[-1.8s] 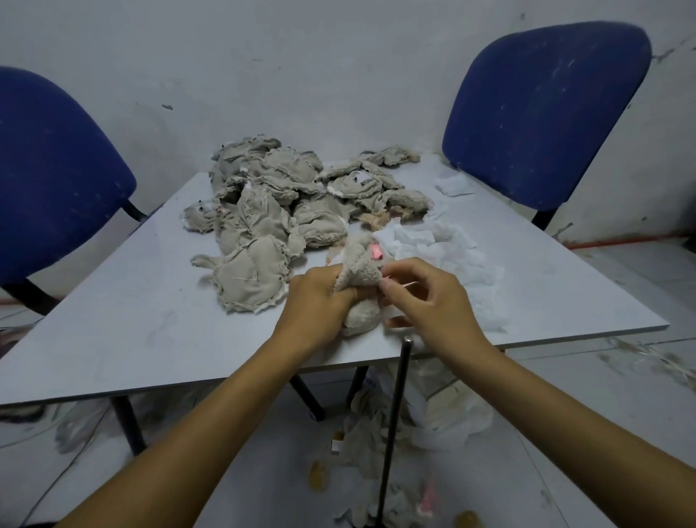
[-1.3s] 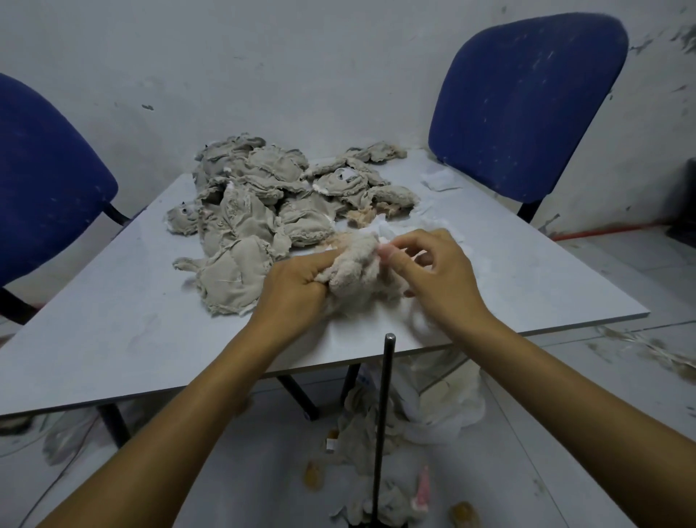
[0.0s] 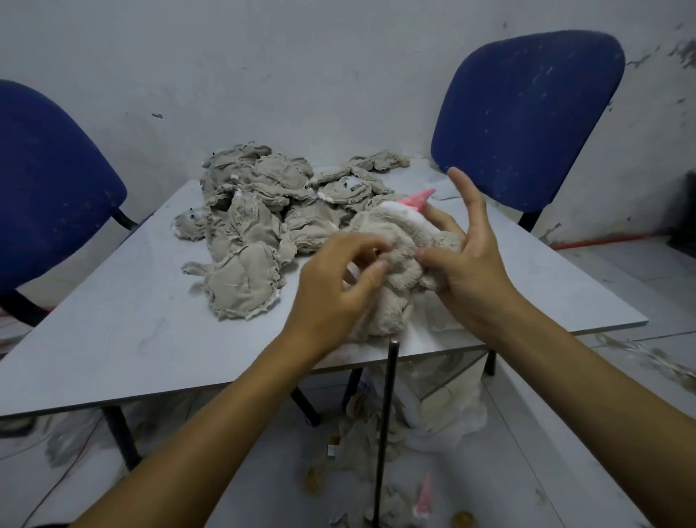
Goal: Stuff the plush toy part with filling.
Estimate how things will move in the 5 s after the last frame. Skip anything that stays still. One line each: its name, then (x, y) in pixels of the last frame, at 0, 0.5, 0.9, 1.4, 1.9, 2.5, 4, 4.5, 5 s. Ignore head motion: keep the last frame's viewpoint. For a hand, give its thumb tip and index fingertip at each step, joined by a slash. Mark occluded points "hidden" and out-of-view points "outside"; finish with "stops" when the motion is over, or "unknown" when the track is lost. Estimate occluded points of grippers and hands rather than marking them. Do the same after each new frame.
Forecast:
grey plush toy with pink hat: (394, 259) (389, 272) (386, 299) (390, 296) (371, 349) (392, 357) (400, 363) (398, 379) (397, 390)
left hand: (385, 267)/(389, 243) (377, 260)/(381, 242) (362, 298)/(373, 281) (379, 311)/(378, 287) (351, 361)/(368, 364) (370, 367)/(401, 355) (393, 350)/(396, 334) (395, 375)/(392, 362) (397, 387)/(394, 372)
right hand: (409, 256)/(441, 170) (392, 266)/(403, 250) (397, 292)/(394, 287) (410, 285)/(412, 282) (394, 358)/(393, 351) (409, 371)/(395, 307) (420, 343)/(409, 337) (396, 376)/(406, 380) (389, 402)/(401, 393)

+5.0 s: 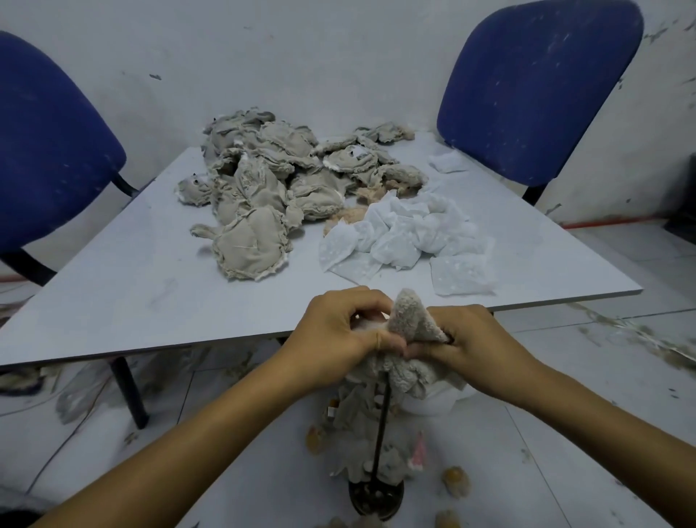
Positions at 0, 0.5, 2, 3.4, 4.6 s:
grey plush toy with pink hat: (405, 343) (392, 331) (397, 306) (385, 352) (359, 300)
left hand: (404, 340)/(404, 324) (398, 326)/(398, 298) (389, 310)/(381, 296) (362, 360)/(360, 347) (306, 246)/(318, 238)
right hand: (396, 354)/(407, 348) (401, 344)/(408, 294) (417, 306)/(419, 278) (388, 355)/(402, 354) (393, 223)/(379, 219)

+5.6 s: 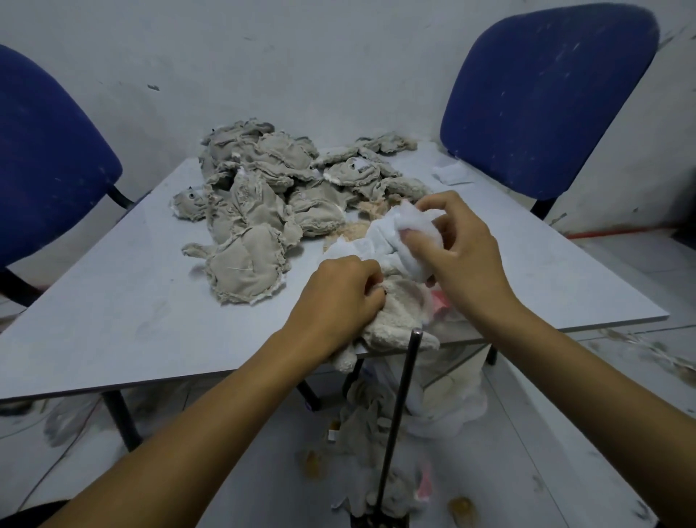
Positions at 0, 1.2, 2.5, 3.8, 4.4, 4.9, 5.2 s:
grey plush toy with pink hat: (394, 314) (359, 332) (380, 323) (370, 321) (374, 321) (384, 317) (376, 320)
white filling sachet: (413, 234) (394, 297) (383, 297) (359, 287) (361, 279) (374, 293) (353, 284)
left hand: (382, 282)/(380, 284) (377, 284)/(376, 277) (385, 274)/(372, 269) (359, 283)/(365, 269) (364, 277)/(357, 268) (371, 306)/(374, 297) (371, 290)/(361, 282)
right hand: (404, 226)/(415, 209) (379, 299)/(376, 287) (402, 284)/(382, 277) (371, 291)/(367, 276) (384, 293)/(375, 275) (397, 281)/(389, 261) (392, 290)/(382, 269)

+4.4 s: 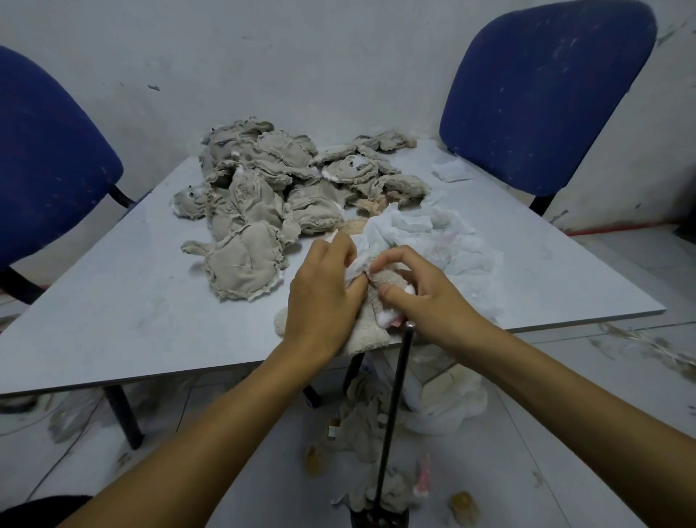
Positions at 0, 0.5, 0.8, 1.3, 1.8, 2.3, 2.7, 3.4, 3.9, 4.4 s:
grey plush toy with pink hat: (370, 316) (380, 313) (372, 315) (371, 304) (380, 310) (388, 303) (384, 302) (377, 302) (371, 297) (377, 298)
white filling sachet: (357, 274) (369, 288) (349, 279) (350, 275) (358, 293) (365, 292) (362, 273) (352, 276) (350, 271) (353, 283)
left hand: (360, 273)/(352, 264) (367, 301)/(370, 292) (367, 286)/(356, 278) (366, 280)/(360, 257) (377, 294)/(371, 286) (379, 295)/(380, 286) (367, 271)/(365, 252) (369, 275)/(372, 266) (363, 274)/(361, 256) (371, 299)/(372, 278)
right hand: (380, 288)/(371, 270) (393, 276)/(385, 256) (388, 285)/(377, 264) (381, 281)/(384, 249) (394, 284)/(378, 256) (402, 282)/(387, 252) (397, 291)/(380, 262) (392, 284)/(395, 243) (378, 297)/(379, 253) (380, 292)/(372, 251)

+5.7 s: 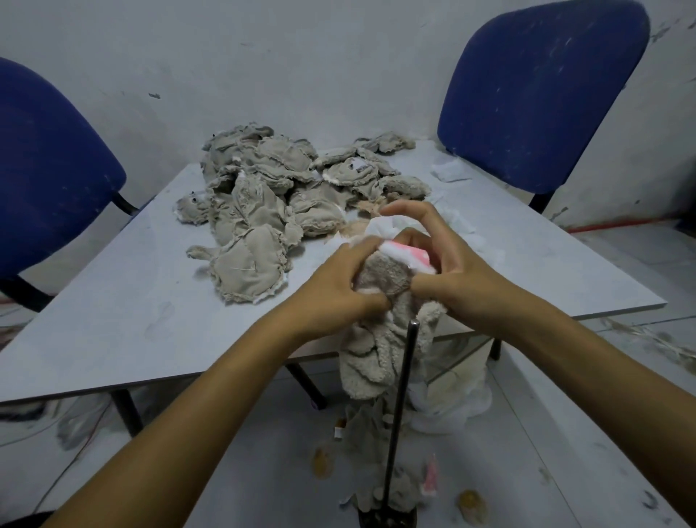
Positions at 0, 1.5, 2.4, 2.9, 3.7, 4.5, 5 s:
grey plush toy with pink hat: (386, 310) (395, 301) (401, 315) (397, 310) (399, 305) (386, 349) (339, 468)
left hand: (388, 301)/(400, 240) (354, 278)/(362, 266) (383, 329)/(397, 262) (382, 324)/(390, 292) (367, 301)/(366, 283) (357, 336)/(366, 304) (341, 296)/(345, 255)
right hand: (411, 292)/(379, 213) (405, 275)/(402, 220) (418, 282)/(393, 208) (398, 274)/(387, 221) (431, 279)/(414, 236) (412, 318)/(381, 264) (387, 301)/(363, 283)

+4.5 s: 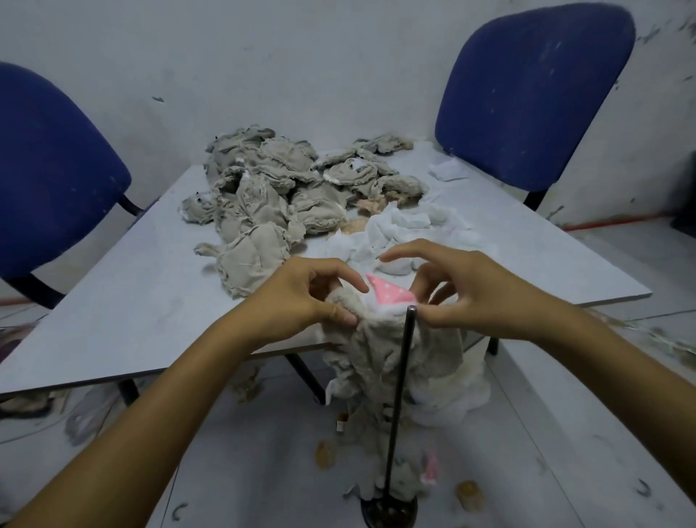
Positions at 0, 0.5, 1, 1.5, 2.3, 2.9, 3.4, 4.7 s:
grey plush toy with pink hat: (386, 340) (344, 462) stops
small tan fabric piece: (353, 225) (353, 225) (353, 225) (340, 230) (342, 255) (349, 257) (376, 249) hidden
left hand: (359, 325)/(367, 294) (343, 289)/(346, 251) (354, 296)/(367, 260) (340, 253)/(337, 230) (341, 274)/(336, 248) (362, 285)/(361, 271) (373, 278)/(360, 277) (367, 223)/(379, 193)
right hand: (411, 307)/(381, 256) (387, 293)/(364, 277) (370, 283)/(361, 262) (369, 279)/(364, 250) (376, 262)/(379, 236) (360, 265)/(384, 281) (383, 267)/(391, 273) (374, 220)/(375, 210)

